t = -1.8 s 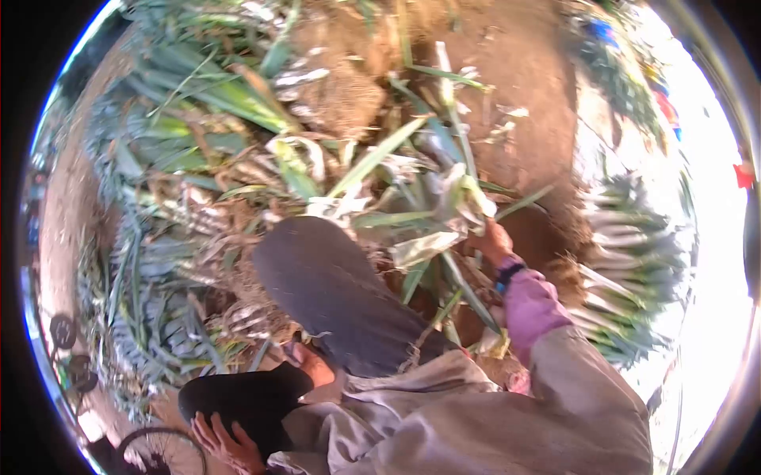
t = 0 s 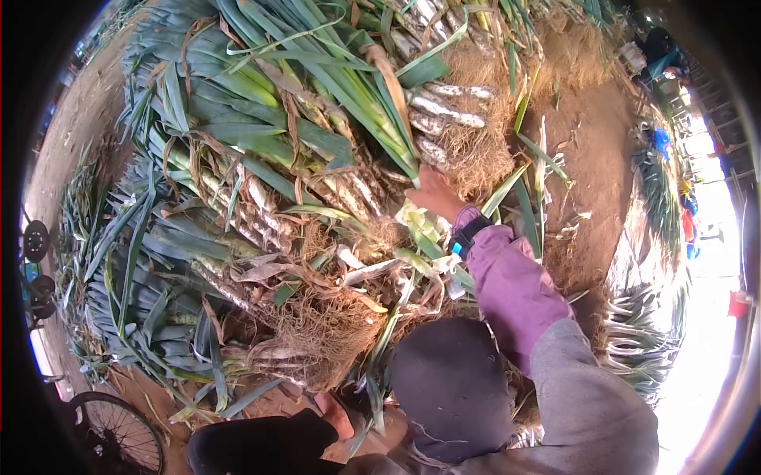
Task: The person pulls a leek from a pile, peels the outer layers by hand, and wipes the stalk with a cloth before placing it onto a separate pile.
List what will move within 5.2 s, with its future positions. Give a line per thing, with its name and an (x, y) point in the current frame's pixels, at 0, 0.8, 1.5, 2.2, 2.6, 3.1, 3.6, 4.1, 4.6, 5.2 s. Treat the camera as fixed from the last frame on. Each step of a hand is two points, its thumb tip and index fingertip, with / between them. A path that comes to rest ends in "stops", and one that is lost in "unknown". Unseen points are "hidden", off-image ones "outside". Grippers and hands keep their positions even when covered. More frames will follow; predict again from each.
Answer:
long leek with green leaves: (392, 145) (579, 423) hidden hidden outside outside hidden hidden outside outside
right hand: (410, 193)/(424, 170) (567, 305)/(569, 284) outside outside (571, 178)/(555, 168) outside outside (446, 425)/(418, 426) (651, 157)/(653, 148) outside

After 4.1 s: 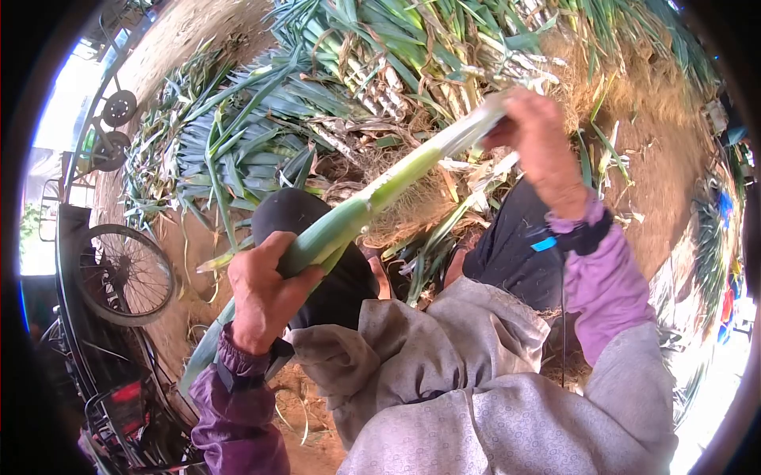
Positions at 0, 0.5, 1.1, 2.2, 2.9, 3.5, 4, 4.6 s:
long leek with green leaves: (380, 194) (376, 226) (382, 209) (408, 241) (426, 206) (354, 190) (328, 198) (370, 229)
left hand: (315, 272)/(298, 251) (276, 288)/(261, 268) (301, 273)/(286, 258) (341, 294)/(337, 264) (298, 292)/(291, 273) (310, 326)/(298, 320) (307, 369)/(313, 349) (335, 348)/(358, 335)
right hand: (509, 94)/(493, 105) (683, 135)/(686, 132) (412, 225)/(411, 173) (403, 170)/(411, 180) (559, 101)/(568, 96) (503, 99)/(496, 69) (450, 90)/(450, 107) (451, 51)/(433, 64)

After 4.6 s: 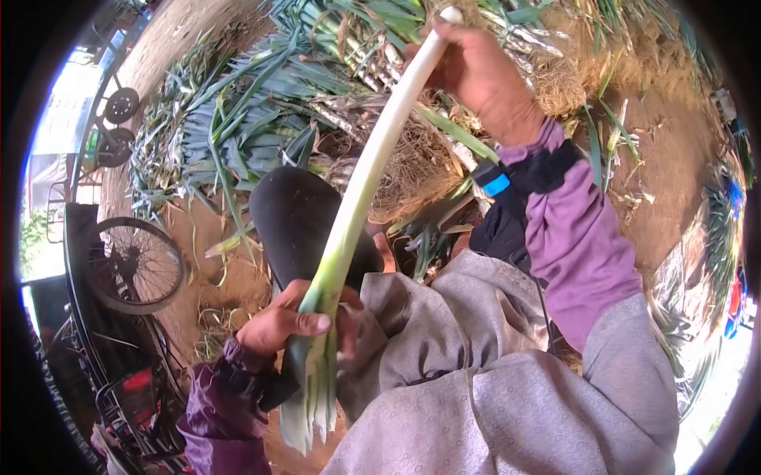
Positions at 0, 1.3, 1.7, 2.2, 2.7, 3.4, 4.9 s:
long leek with green leaves: (360, 196) (285, 198) (322, 200) (356, 216) (348, 196) (325, 201) (295, 168)
torn green leek leaf: hidden (513, 59) (451, 113) stops
left hand: (326, 320)/(354, 308) (294, 251)/(297, 254) (337, 279)/(339, 260) (358, 287)/(346, 275) (323, 228)/(302, 204) (298, 294)/(282, 276) (309, 325)/(319, 263)
right hand: (439, 18)/(423, 33) (636, 13)/(633, 29) (345, 221)/(328, 188) (376, 237)/(377, 231) (340, 145)/(354, 139) unknown

